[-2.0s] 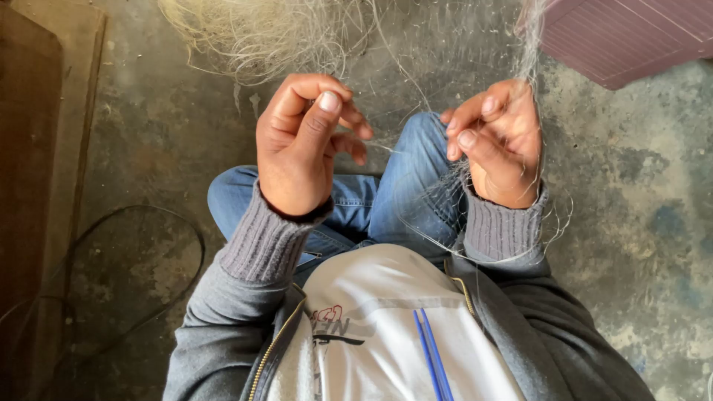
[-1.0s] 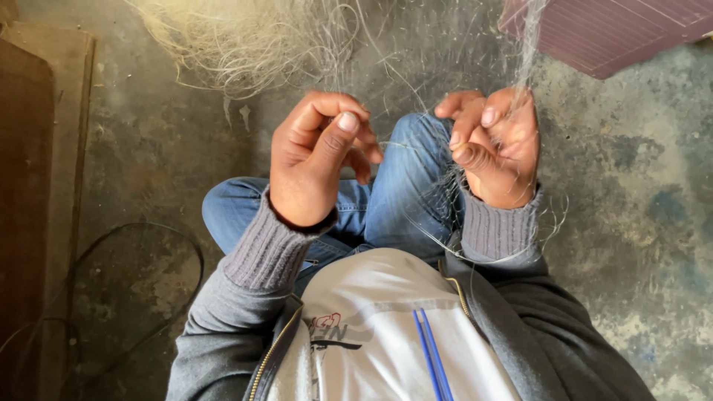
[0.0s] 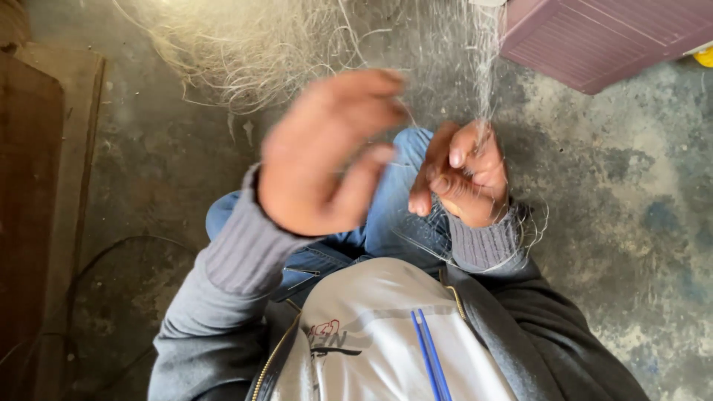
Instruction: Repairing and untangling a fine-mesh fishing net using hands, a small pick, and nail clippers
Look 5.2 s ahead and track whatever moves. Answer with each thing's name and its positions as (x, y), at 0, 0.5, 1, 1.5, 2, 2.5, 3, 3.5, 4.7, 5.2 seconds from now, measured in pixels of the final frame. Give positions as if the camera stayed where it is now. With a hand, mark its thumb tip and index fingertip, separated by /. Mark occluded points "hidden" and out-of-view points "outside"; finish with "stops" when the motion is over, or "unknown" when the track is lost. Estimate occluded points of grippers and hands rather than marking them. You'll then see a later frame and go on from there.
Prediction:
fine-mesh fishing net: (474, 95) (458, 88) (447, 87) (437, 95) (443, 96) (436, 98) (448, 97) (440, 99) (457, 96) (461, 95)
left hand: (382, 147)/(402, 117) (346, 142)/(368, 125) (357, 133)/(375, 105) (359, 139)/(389, 122) (358, 146)/(366, 150) (372, 151)/(395, 139) (369, 152)/(384, 150) (365, 151)/(387, 143) (371, 168)/(391, 150) (373, 168)/(391, 158)
right hand: (439, 180)/(458, 161) (457, 166)/(471, 135) (451, 170)/(459, 138) (441, 185)/(439, 159) (449, 184)/(447, 164) (446, 181)/(429, 163) (466, 171)/(453, 154) (450, 175)/(439, 162) (498, 159)/(470, 148) (495, 157)/(470, 143)

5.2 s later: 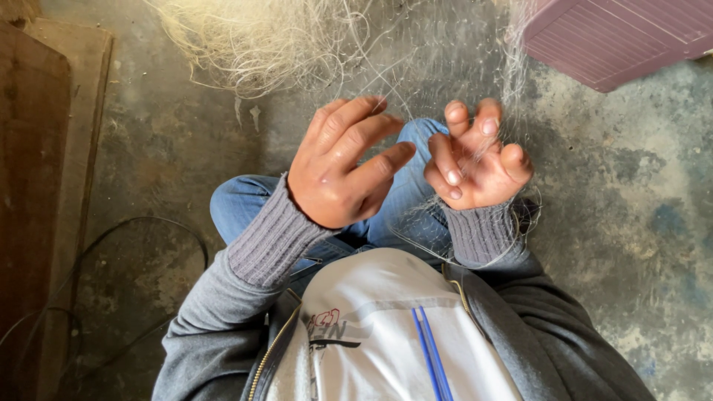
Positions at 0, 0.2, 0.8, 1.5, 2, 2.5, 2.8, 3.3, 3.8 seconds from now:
fine-mesh fishing net: (483, 85) (488, 84) (490, 82) (482, 77) (478, 85) (470, 83) stops
silver nail clippers: hidden hidden hidden (293, 253) (392, 177) (408, 155) stops
left hand: (390, 157)/(407, 148) (375, 163)/(401, 151) (334, 258)/(329, 245) (293, 261)/(287, 248) (379, 183)/(379, 157) (396, 160)/(394, 136) (396, 158)/(394, 133) (395, 157)/(400, 134) (399, 157)/(400, 134)
right hand: (513, 151)/(489, 135) (520, 152)/(498, 136) (526, 150)/(503, 134) (521, 145)/(497, 130) (506, 165)/(485, 153) (495, 172)/(475, 158) (495, 172)/(475, 157) (492, 171)/(474, 157) (490, 168)/(473, 154)

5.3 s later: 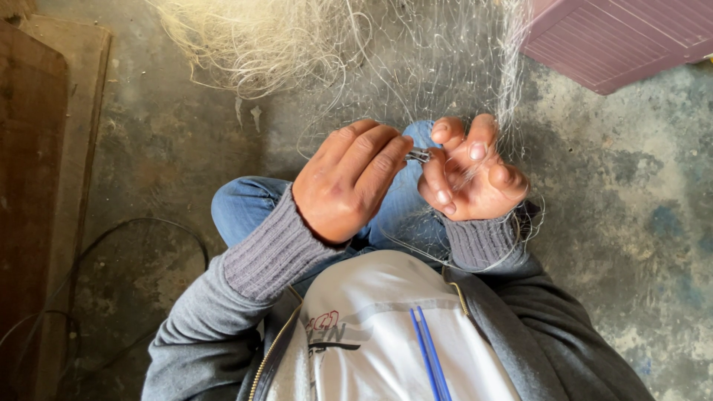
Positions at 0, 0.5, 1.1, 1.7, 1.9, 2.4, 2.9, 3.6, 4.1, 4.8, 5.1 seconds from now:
fine-mesh fishing net: (475, 89) (474, 90) (476, 87) (493, 76) (496, 77) (497, 82) (488, 83) (472, 66) (465, 73) (486, 63) (509, 74)
silver nail clippers: (414, 155) (414, 155) (391, 162) (376, 182) (363, 165) (380, 175) (401, 210) (416, 180) (393, 204) (389, 228) (360, 217)
left hand: (404, 160)/(407, 139) (403, 158)/(406, 140) (390, 170)/(388, 147) (370, 200)/(380, 167) (353, 174)/(367, 162) (384, 186)/(384, 165) (400, 224)/(404, 201) (420, 194)/(427, 177) (403, 226)/(408, 188) (394, 236)/(399, 218) (314, 267)/(313, 255)
right hand: (498, 173)/(479, 159) (495, 173)/(477, 160) (500, 172)/(480, 154) (523, 157)/(512, 123) (513, 155)/(507, 120) (517, 158)/(505, 134) (500, 163)/(492, 144) (478, 121)/(470, 108) (481, 136)/(474, 131) (507, 130)/(498, 118) (533, 158)/(537, 132)

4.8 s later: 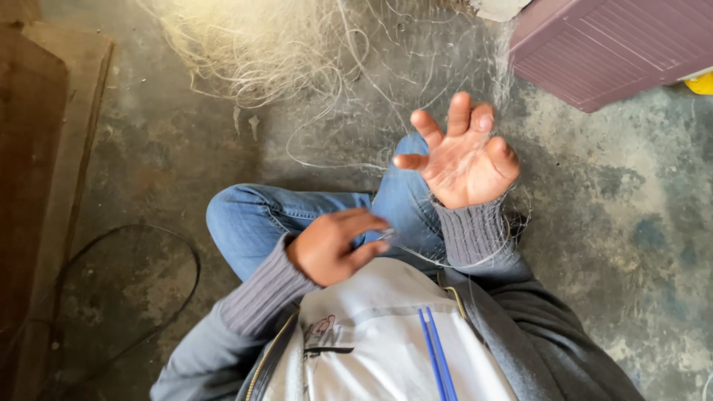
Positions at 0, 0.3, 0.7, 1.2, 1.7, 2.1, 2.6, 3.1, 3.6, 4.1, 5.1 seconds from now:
fine-mesh fishing net: (477, 78) (499, 89) (484, 85) (502, 83) (467, 85) (493, 88) (485, 90) (498, 92) (504, 93) (509, 95) (487, 91)
silver nail clippers: (384, 234) (356, 223) (322, 210) (313, 242) (303, 276) stops
blue plastic netting needle: (437, 355) (437, 355) (437, 355) (437, 355) (404, 318) (398, 299) (405, 141) (352, 112) (353, 115) (349, 97) (509, 176)
left hand: (389, 242)/(394, 225) (307, 276)/(307, 263) (332, 221)/(332, 202) (309, 284)/(308, 269) (421, 390)/(443, 373) (392, 300)/(411, 288) (412, 154)/(434, 157) (363, 127)/(380, 130) (367, 130)/(385, 131) (347, 107)/(360, 90) (502, 198)/(517, 149)
right hand: (497, 140)/(489, 129) (521, 167)/(525, 143) (497, 158)/(497, 131) (519, 158)/(520, 131) (485, 168)/(489, 155) (487, 169)/(506, 155) (488, 187)/(491, 166) (491, 175)/(505, 158) (492, 175)/(509, 156) (488, 179)/(510, 165) (473, 194)/(482, 179)

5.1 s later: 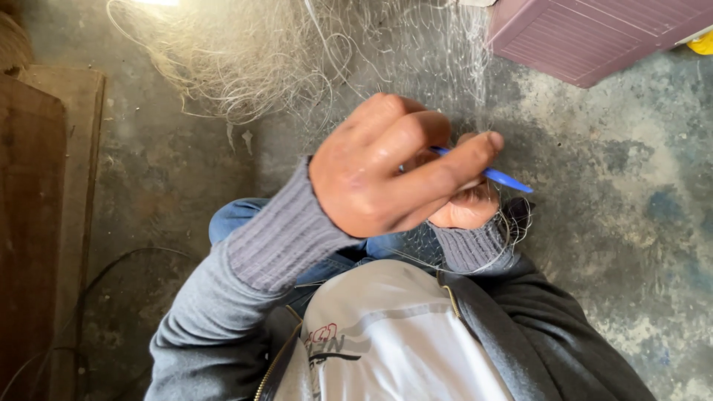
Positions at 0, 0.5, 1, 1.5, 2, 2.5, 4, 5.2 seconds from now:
fine-mesh fishing net: (457, 85) (452, 96) (452, 96) (452, 93) (448, 98) (451, 97) (480, 81) (470, 95)
blue plastic netting needle: (481, 170) (498, 324) (443, 296) (402, 169) (408, 163) (376, 223) (354, 157) (300, 396)
left hand: (474, 194)/(483, 143) (469, 309)/(489, 304) (429, 293)/(441, 289) (389, 171)/(399, 165) (400, 162)/(407, 160) (362, 228)/(387, 189) (358, 164)/(371, 153) (306, 381)/(323, 377)
right hand: (456, 190)/(464, 174) (434, 204)/(460, 172) (457, 201)/(455, 160) (479, 213)/(457, 160) (522, 207)/(446, 168) (486, 179)/(466, 161) (498, 163)/(476, 177) (497, 182)/(484, 182)

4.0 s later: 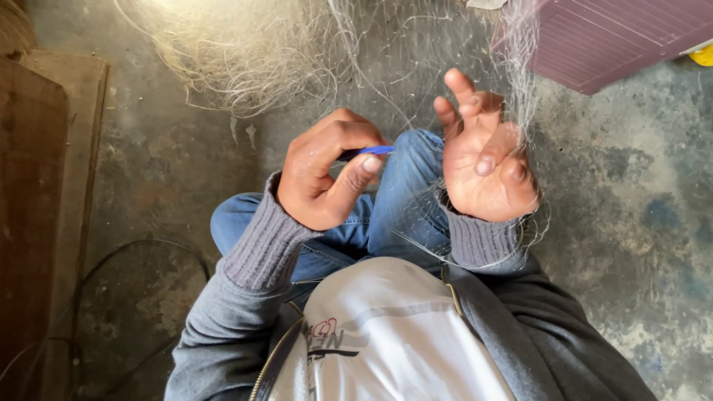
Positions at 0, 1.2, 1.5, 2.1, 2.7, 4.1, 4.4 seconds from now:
fine-mesh fishing net: (496, 80) (485, 94) (483, 96) (489, 97) (483, 93) (460, 84) (461, 86)
blue plastic netting needle: (365, 153) (308, 387) (343, 227) (383, 261) (407, 302) (438, 181) (103, 364)
left hand: (372, 159)/(384, 149) (315, 373)/(331, 370) (346, 239)/(359, 222) (386, 257)/(406, 252) (419, 298)/(442, 296) (432, 165)/(443, 152) (164, 358)/(169, 323)
right hand: (510, 163)/(486, 176) (508, 182)/(496, 182) (498, 186)/(489, 185) (497, 185)/(500, 177) (476, 182)/(494, 172) (446, 153)/(444, 164) (456, 158)/(465, 148)

